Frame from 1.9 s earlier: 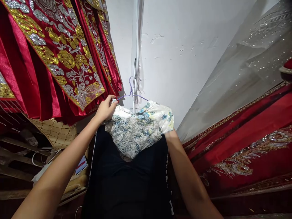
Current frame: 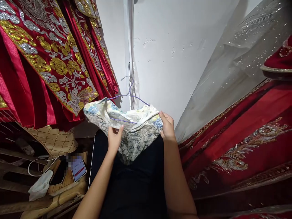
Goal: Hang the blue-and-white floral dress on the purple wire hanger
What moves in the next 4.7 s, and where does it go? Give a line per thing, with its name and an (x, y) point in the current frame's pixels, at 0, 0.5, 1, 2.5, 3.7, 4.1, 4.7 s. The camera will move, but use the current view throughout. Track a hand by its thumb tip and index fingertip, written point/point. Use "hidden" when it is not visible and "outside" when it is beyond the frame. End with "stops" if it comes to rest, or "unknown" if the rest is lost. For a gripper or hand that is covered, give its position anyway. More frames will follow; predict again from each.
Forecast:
blue-and-white floral dress: (129, 131) (126, 128) (129, 127) (134, 126) (144, 127) (144, 129) (129, 138)
left hand: (123, 126)/(119, 124) (130, 140)/(130, 139) (127, 143)/(119, 133) (132, 102)/(132, 102) (130, 125)/(125, 118) (117, 106)/(119, 108) (105, 119)/(107, 121)
right hand: (160, 112)/(156, 113) (137, 142)/(138, 140) (133, 144)/(134, 150) (135, 147)/(136, 148) (182, 117)/(180, 122) (182, 131)/(186, 133) (155, 134)/(158, 135)

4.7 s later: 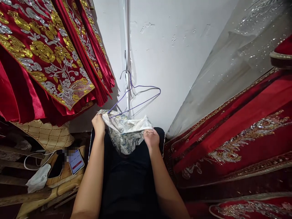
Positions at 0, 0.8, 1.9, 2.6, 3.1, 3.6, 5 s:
blue-and-white floral dress: (126, 132) (125, 145) (126, 127) (124, 130) (131, 125) (131, 124) (118, 128)
purple wire hanger: (132, 91) (132, 91) (132, 91) (130, 91) (128, 90) (127, 89) (100, 87)
left hand: (101, 113)/(103, 115) (106, 126)/(121, 126) (100, 116)/(101, 118) (104, 98)/(110, 100) (104, 94)/(101, 96) (107, 98)/(106, 103) (97, 88)/(96, 81)

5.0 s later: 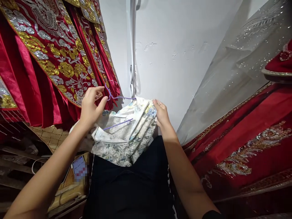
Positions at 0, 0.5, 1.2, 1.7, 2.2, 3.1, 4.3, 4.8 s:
blue-and-white floral dress: (124, 135) (134, 131) (125, 128) (134, 127) (128, 129) (128, 125) (144, 147) (125, 139)
purple wire hanger: (111, 99) (131, 99) (129, 102) stops
left hand: (107, 99)/(106, 92) (124, 127)/(120, 131) (121, 137)/(123, 139) (130, 145)/(130, 146) (134, 149)/(134, 152) unknown
right hand: (154, 99)/(150, 101) (169, 117)/(163, 116) (128, 140)/(131, 148) (128, 142)/(129, 149) (132, 106)/(131, 111) (129, 131)/(128, 136) (145, 137)/(145, 135) (136, 117)/(135, 117)

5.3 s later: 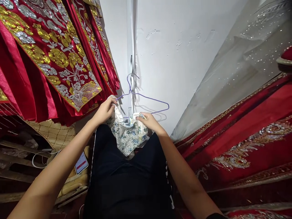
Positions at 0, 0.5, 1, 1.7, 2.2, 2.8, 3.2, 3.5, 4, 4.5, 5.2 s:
blue-and-white floral dress: (129, 134) (138, 126) (137, 127) (121, 142) (115, 136) (135, 121) (139, 123) (134, 122) (134, 123) (138, 123) (134, 127)
purple wire hanger: (132, 96) (128, 92) (128, 92) (108, 94) (104, 107) (138, 87) (136, 94) stops
left hand: (114, 107)/(117, 105) (110, 99)/(113, 98) (115, 99)/(115, 101) (115, 92)/(116, 97) (112, 108)/(114, 106) (132, 128)/(132, 118) (135, 140)/(133, 142) (135, 141)/(138, 140) (132, 140)/(133, 134) (132, 105)/(124, 98) (135, 109)/(127, 105)
right hand: (139, 118)/(136, 118) (161, 111)/(160, 112) (167, 105)/(153, 107) (137, 126)/(129, 123) (144, 115)/(143, 115) (169, 107)/(168, 107) (169, 122)/(174, 121) (137, 143)/(138, 141) (133, 145)/(138, 147) (139, 141)/(145, 144) (139, 107)/(137, 106)

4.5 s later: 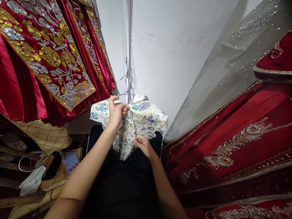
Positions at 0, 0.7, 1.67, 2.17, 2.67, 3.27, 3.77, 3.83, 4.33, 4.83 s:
blue-and-white floral dress: (131, 123) (127, 127) (141, 123) (126, 126) (118, 141) (123, 149) (119, 135) (116, 136) (124, 134) (126, 128)
left hand: (126, 106)/(118, 98) (128, 109)/(120, 105) (120, 105)/(119, 100) (108, 105)/(110, 103) unknown
right hand: (133, 142)/(138, 144) (132, 108)/(130, 107) (183, 125)/(186, 126) (153, 132)/(157, 130) (137, 128)/(135, 127) (121, 141)/(119, 137) (134, 114)/(132, 107) (130, 114)/(127, 109) (138, 118)/(139, 121) (152, 113)/(162, 100)

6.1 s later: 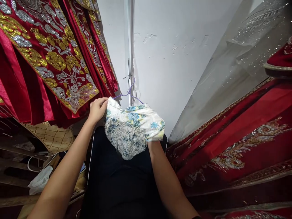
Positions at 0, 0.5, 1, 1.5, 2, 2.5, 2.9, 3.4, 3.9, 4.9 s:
blue-and-white floral dress: (132, 129) (135, 126) (144, 125) (109, 147) (105, 139) (118, 131) (128, 122) (129, 126) (128, 123) (127, 123)
purple wire hanger: (129, 94) (132, 95) (144, 84) (80, 111) (92, 112) (105, 94) (128, 89) (127, 95) stops
left hand: (107, 102)/(110, 100) (105, 111)/(106, 113) (109, 100)/(112, 95) (91, 119)/(98, 109) (92, 117)/(98, 123) (95, 106)/(95, 92) (127, 133)/(128, 123) (123, 138)/(125, 138) (124, 144)/(130, 140) (128, 143)/(127, 145)

